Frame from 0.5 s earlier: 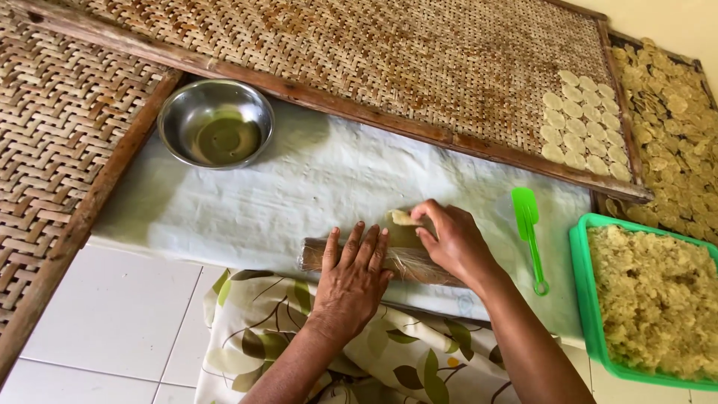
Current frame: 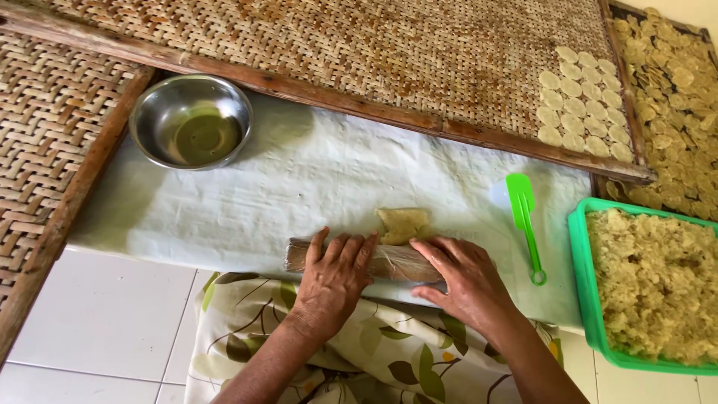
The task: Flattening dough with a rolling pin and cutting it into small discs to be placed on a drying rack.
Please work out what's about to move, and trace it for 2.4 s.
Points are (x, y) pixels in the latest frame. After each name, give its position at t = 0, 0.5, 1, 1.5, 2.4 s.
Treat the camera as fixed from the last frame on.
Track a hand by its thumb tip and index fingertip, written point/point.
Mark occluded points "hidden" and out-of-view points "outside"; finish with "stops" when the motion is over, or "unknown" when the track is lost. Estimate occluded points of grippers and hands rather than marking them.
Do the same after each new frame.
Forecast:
plastic-wrapped wooden rolling pin: (376, 261) (376, 224) (375, 220) (380, 240) (379, 199)
left hand: (367, 277)/(372, 229) (388, 234)/(372, 183) (373, 204)/(358, 176) (376, 257)/(360, 209) (381, 176)/(376, 135)
right hand: (413, 290)/(416, 244) (407, 238)/(412, 199) (403, 214)/(405, 180) (404, 256)/(424, 208) (404, 170)/(406, 140)

